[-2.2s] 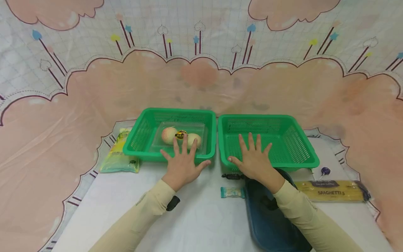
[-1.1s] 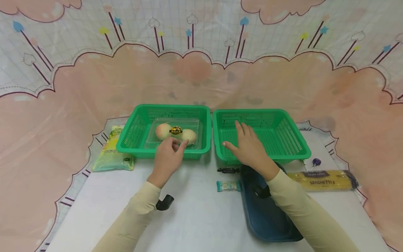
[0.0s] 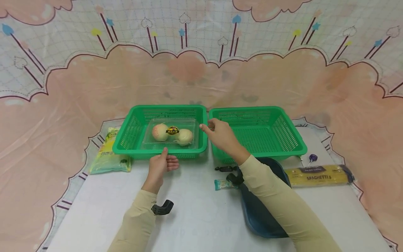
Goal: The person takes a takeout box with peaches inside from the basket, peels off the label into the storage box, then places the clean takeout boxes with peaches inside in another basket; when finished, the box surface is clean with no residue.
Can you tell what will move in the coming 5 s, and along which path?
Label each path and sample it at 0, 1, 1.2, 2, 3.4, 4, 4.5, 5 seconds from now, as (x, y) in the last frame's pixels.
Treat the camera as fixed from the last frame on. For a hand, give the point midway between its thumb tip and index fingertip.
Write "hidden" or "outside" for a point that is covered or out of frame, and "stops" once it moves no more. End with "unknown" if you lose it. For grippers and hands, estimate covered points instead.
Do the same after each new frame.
clear plastic box of peaches: (171, 132) (172, 132) (168, 132) (167, 132) (172, 127) (178, 129) (181, 137) (188, 148)
black and gold label: (173, 130) (173, 130) (169, 129) (169, 130) (175, 120) (182, 122) (185, 130) (191, 141)
right hand: (199, 124) (183, 138) (183, 134) (180, 135) (193, 129) (203, 130) (208, 137) (217, 147)

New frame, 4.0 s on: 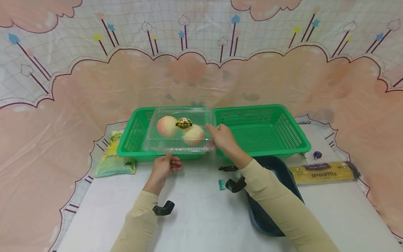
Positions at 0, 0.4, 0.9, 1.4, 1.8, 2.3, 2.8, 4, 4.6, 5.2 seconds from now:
clear plastic box of peaches: (180, 130) (184, 138) (191, 149) (198, 160) (200, 169) (201, 178) (202, 182) (198, 189) (198, 193) (200, 191)
black and gold label: (184, 123) (187, 131) (193, 142) (200, 153) (202, 162) (202, 170) (204, 174) (196, 185) (200, 187) (201, 185)
right hand: (205, 130) (211, 137) (220, 147) (227, 158) (229, 166) (229, 175) (230, 179) (223, 186) (222, 190) (224, 187)

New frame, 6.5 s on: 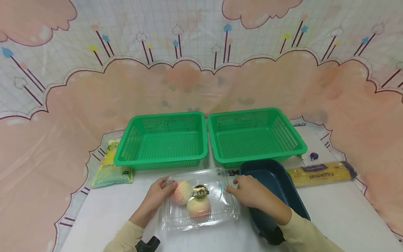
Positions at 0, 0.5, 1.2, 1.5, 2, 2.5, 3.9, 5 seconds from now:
black and gold label: (200, 192) (200, 192) (199, 191) (200, 191) (199, 192) (200, 191) (230, 173) (255, 183)
right hand: (225, 186) (206, 170) (194, 181) (197, 179) (196, 181) (195, 186) (227, 167) (253, 178)

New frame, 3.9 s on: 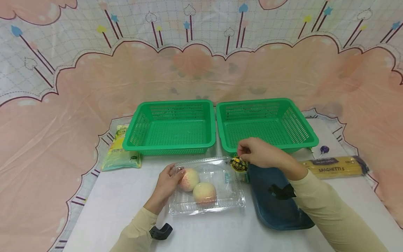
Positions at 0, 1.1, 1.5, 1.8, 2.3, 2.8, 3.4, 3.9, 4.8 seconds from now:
black and gold label: (239, 164) (263, 175) (264, 178) stops
right hand: (235, 158) (260, 169) (261, 171) (262, 172) (262, 171) (258, 177) (259, 183) (260, 183) (280, 121)

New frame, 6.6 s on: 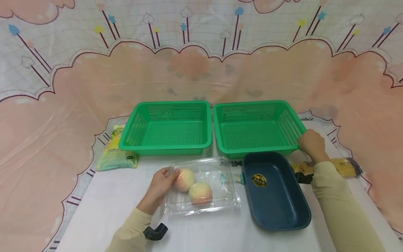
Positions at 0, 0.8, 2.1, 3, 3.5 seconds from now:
clear plastic box of peaches: (201, 185) (198, 176) (225, 131) (244, 121) hidden
left hand: (171, 169) (165, 158) (191, 113) (216, 106) unknown

